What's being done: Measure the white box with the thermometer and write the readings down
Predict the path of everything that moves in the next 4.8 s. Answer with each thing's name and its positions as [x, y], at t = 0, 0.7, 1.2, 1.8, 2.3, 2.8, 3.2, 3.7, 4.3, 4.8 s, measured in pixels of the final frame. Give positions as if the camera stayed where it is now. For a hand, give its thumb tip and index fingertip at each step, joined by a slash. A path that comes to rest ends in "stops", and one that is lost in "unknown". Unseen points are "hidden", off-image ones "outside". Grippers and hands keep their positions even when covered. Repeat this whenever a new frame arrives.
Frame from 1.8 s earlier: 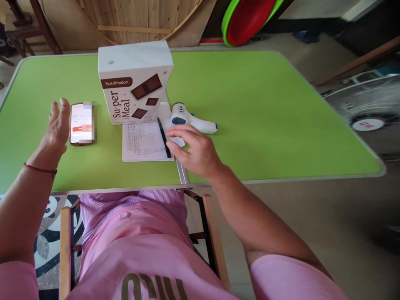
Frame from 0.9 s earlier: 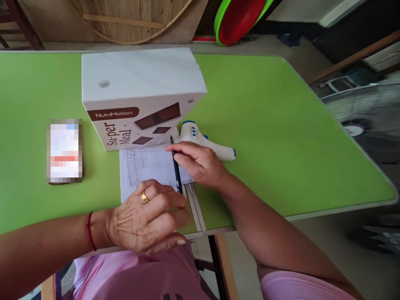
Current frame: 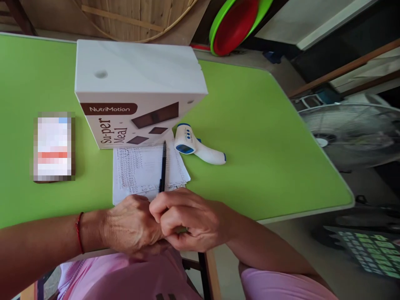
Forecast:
white NutriMotion box: [138, 95] [138, 95] [138, 95] [133, 112] [143, 129] [147, 125] [149, 125] [149, 126] [149, 125] [144, 116]
white and blue infrared thermometer: [196, 146] [196, 146] [196, 146] [188, 145] [207, 202] [165, 189] [163, 190] [163, 191] [163, 189] [187, 182]
left hand: [169, 237]/[164, 235] [169, 233]/[173, 232] [156, 188]/[157, 184] [126, 150]/[106, 117] [130, 154]/[109, 130] [134, 156]/[115, 134] [135, 161]/[116, 136] [135, 160]/[117, 137] [133, 160]/[117, 138] [126, 153]/[113, 129]
right hand: [161, 224]/[167, 235] [160, 232]/[178, 231] [218, 162]/[232, 165] [189, 158]/[187, 150] [205, 228]/[173, 192] [153, 208]/[145, 189] [149, 212]/[142, 198] [149, 210]/[144, 200] [148, 211]/[144, 196] [168, 203]/[165, 181]

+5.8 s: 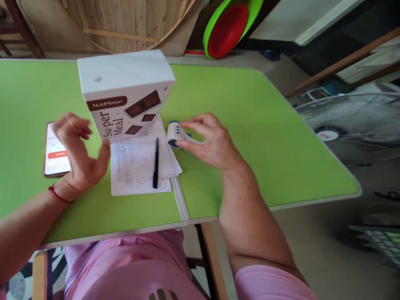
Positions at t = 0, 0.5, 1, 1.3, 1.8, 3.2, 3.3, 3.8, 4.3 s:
black pen: [156, 163] [155, 163] [182, 164] [184, 168] [180, 170] [178, 168] [175, 168] stops
left hand: [108, 144]/[101, 129] [166, 240]/[160, 237] [157, 240]/[164, 193] [158, 238]/[166, 192] [159, 238]/[168, 191] [158, 238]/[166, 193] stops
right hand: [171, 146]/[172, 132] [162, 150]/[156, 154] [144, 164]/[144, 162] [142, 165]/[147, 169] [140, 166]/[144, 170] [143, 166]/[147, 170] [142, 166]/[147, 170] [146, 164]/[150, 168] [146, 164]/[151, 170]

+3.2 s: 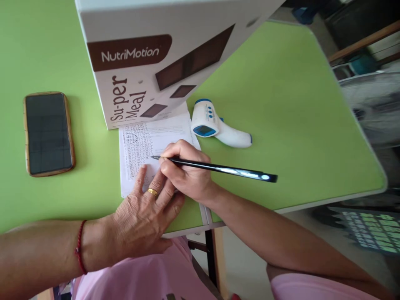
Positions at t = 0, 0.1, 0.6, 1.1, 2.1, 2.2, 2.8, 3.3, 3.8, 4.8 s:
white NutriMotion box: [162, 52] [162, 52] [162, 52] [162, 52] [162, 52] [162, 52] [162, 52] [146, 47] [147, 57] [148, 73]
white and blue infrared thermometer: [216, 127] [216, 127] [216, 127] [216, 127] [216, 127] [216, 127] [216, 127] [216, 127] [272, 111] [176, 161]
black pen: [215, 167] [212, 168] [221, 164] [217, 166] [214, 166] [219, 166] [190, 155] [174, 164] stops
left hand: [173, 242]/[184, 191] [173, 242]/[184, 191] [173, 244]/[182, 192] [173, 243]/[182, 191] [172, 242]/[183, 191] [173, 243]/[182, 191] [141, 154]/[122, 143] [142, 119]/[101, 77] unknown
right hand: [159, 160]/[166, 166] [159, 160]/[166, 166] [165, 158]/[171, 165] [164, 158]/[171, 167] [162, 158]/[168, 166] [164, 156]/[170, 163] [189, 133]/[170, 131] [199, 133]/[210, 112] [224, 141]/[226, 120] [162, 177]/[156, 173]

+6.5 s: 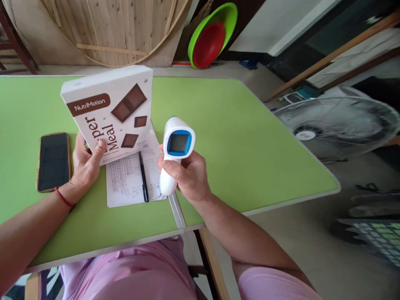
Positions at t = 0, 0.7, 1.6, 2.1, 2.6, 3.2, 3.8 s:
white NutriMotion box: [112, 117] [111, 108] [125, 114] stops
white and blue infrared thermometer: [174, 153] [168, 145] [165, 151] stops
black pen: [143, 176] [143, 176] [158, 160] [166, 179] [167, 180] stops
left hand: [105, 140]/[101, 132] [110, 147]/[83, 118] [154, 232]/[157, 229] [155, 255]/[165, 212] stops
right hand: [160, 162]/[163, 159] [158, 153]/[168, 152] [163, 159]/[156, 154] [141, 177]/[138, 176] [140, 178]/[144, 182] stops

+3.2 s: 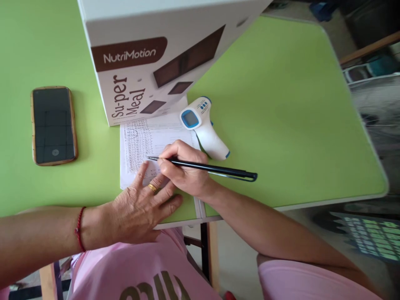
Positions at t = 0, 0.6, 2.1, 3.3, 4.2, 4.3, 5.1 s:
white NutriMotion box: [159, 52] [159, 52] [159, 52] [159, 52] [159, 52] [159, 52] [135, 51]
white and blue infrared thermometer: [204, 127] [204, 127] [204, 127] [204, 127] [204, 127] [204, 127] [195, 119]
black pen: [202, 167] [204, 167] [214, 162] [209, 163] [185, 162] [181, 161] [125, 163]
left hand: [163, 234]/[182, 198] [163, 234]/[181, 198] [162, 237]/[181, 198] [162, 235]/[181, 198] [151, 159]/[136, 124] [139, 139]/[105, 86] [131, 110]/[102, 81]
right hand: [159, 159]/[165, 165] [160, 159]/[167, 164] [167, 156]/[174, 164] [165, 155]/[170, 162] [176, 142]/[163, 135] [178, 142]/[161, 135] [187, 131]/[195, 130]

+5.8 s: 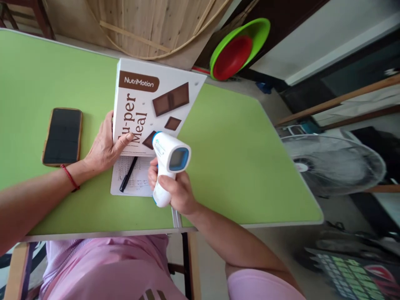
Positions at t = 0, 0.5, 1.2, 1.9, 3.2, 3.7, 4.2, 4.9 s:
white NutriMotion box: [155, 107] [154, 107] [154, 106] [153, 106] [136, 94] [139, 95] [143, 95] [143, 95]
white and blue infrared thermometer: [168, 165] [160, 166] [159, 166] [160, 166] [173, 147] [180, 152] stops
black pen: [129, 173] [129, 173] [129, 173] [129, 173] [129, 173] [121, 154] [141, 165] [191, 174]
left hand: [133, 136]/[125, 117] [135, 137]/[126, 116] [134, 139]/[126, 115] [135, 137]/[127, 118] [121, 125]/[115, 105] unknown
right hand: [155, 178]/[150, 167] [145, 177]/[142, 170] [144, 176]/[146, 180] [141, 177]/[147, 177] [165, 158]/[175, 158] [138, 163]/[125, 150] [146, 161]/[138, 163] [160, 160]/[160, 156]

